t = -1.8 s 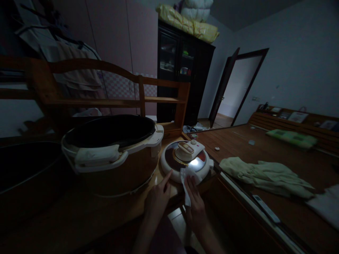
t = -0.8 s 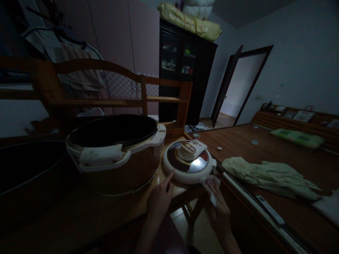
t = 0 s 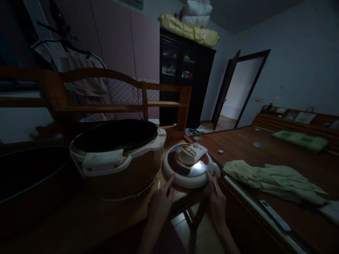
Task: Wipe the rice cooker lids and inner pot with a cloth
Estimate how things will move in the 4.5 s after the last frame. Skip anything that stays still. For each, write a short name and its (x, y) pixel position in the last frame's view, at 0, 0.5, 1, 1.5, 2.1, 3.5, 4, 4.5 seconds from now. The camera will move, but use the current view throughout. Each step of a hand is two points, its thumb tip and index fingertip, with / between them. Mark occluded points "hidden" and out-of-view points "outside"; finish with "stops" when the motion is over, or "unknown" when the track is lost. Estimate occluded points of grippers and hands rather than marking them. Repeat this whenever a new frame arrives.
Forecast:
white wiping cloth: (213, 171) (207, 189) (205, 193) (214, 191) (207, 169) (183, 181) (182, 183) (198, 188)
right hand: (212, 183)/(212, 173) (212, 189)/(210, 180) (210, 193)/(203, 190) (223, 194)/(214, 188) (208, 180)/(207, 167) (191, 204)/(184, 182) (190, 206)/(183, 186) (203, 205)/(197, 188)

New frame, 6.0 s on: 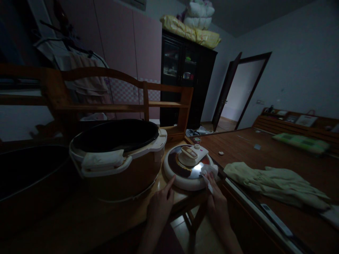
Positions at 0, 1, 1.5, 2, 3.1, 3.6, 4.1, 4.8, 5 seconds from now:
white wiping cloth: (209, 173) (192, 180) (184, 183) (191, 187) (221, 184) (213, 170) (207, 174) (203, 174) (210, 183)
right hand: (209, 190)/(206, 175) (197, 204)/(191, 183) (193, 207)/(185, 187) (198, 208)/(191, 190) (222, 196)/(218, 182) (213, 180)/(212, 169) (207, 191)/(205, 176) (206, 191)/(202, 178) (217, 188)/(212, 178)

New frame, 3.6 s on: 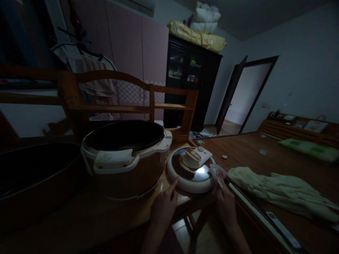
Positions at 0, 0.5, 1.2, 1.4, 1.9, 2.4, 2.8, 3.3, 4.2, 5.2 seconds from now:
white wiping cloth: (218, 174) (211, 177) (207, 177) (214, 186) (231, 184) (246, 175) (210, 169) (203, 175) (228, 191) (206, 171)
right hand: (217, 184)/(216, 172) (211, 194)/(209, 179) (210, 195)/(206, 180) (221, 192)/(216, 181) (244, 188)/(234, 181) (253, 180)/(243, 178) (210, 184)/(206, 171) (207, 194)/(200, 180) (237, 196)/(227, 187) (204, 185)/(198, 172)

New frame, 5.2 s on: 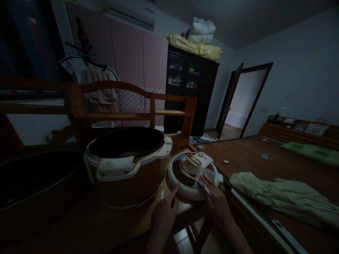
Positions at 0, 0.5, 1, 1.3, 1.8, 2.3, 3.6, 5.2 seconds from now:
white wiping cloth: (206, 177) (206, 187) (227, 188) (215, 176) (208, 177) (207, 179) hidden (216, 164)
right hand: (205, 192)/(199, 178) (211, 203)/(203, 191) (235, 199)/(228, 184) (220, 183)/(217, 171) (206, 190)/(201, 177) (207, 193)/(202, 179) unknown

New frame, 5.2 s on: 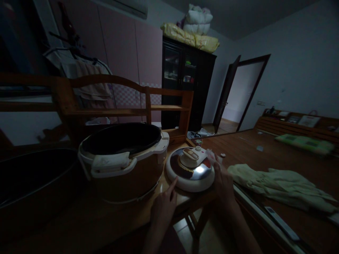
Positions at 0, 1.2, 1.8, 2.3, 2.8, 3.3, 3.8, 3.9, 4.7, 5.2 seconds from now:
white wiping cloth: (212, 157) (222, 187) (209, 169) (205, 174) (206, 178) (235, 173) (206, 171) (205, 172) (201, 178) (230, 179)
right hand: (216, 166)/(209, 158) (235, 183)/(226, 184) (204, 176)/(199, 167) (197, 186)/(191, 174) (205, 190)/(196, 182) (250, 171)/(239, 172) (201, 183)/(197, 170) (200, 185)/(197, 172) (206, 197)/(200, 181) (244, 182)/(233, 181)

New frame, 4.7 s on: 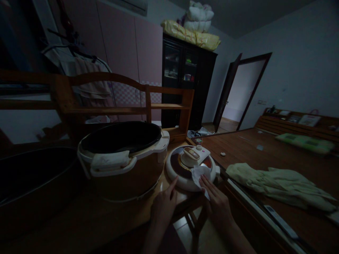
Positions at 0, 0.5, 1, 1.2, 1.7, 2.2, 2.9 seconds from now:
white wiping cloth: (201, 176) (230, 178) (223, 164) (211, 164) (206, 174) (212, 171) (197, 175)
right hand: (206, 195)/(200, 180) (244, 181)/(233, 180) (225, 176)/(217, 161) (213, 177)/(200, 163) (215, 191)/(200, 177) (217, 184)/(205, 172) (206, 191)/(192, 179)

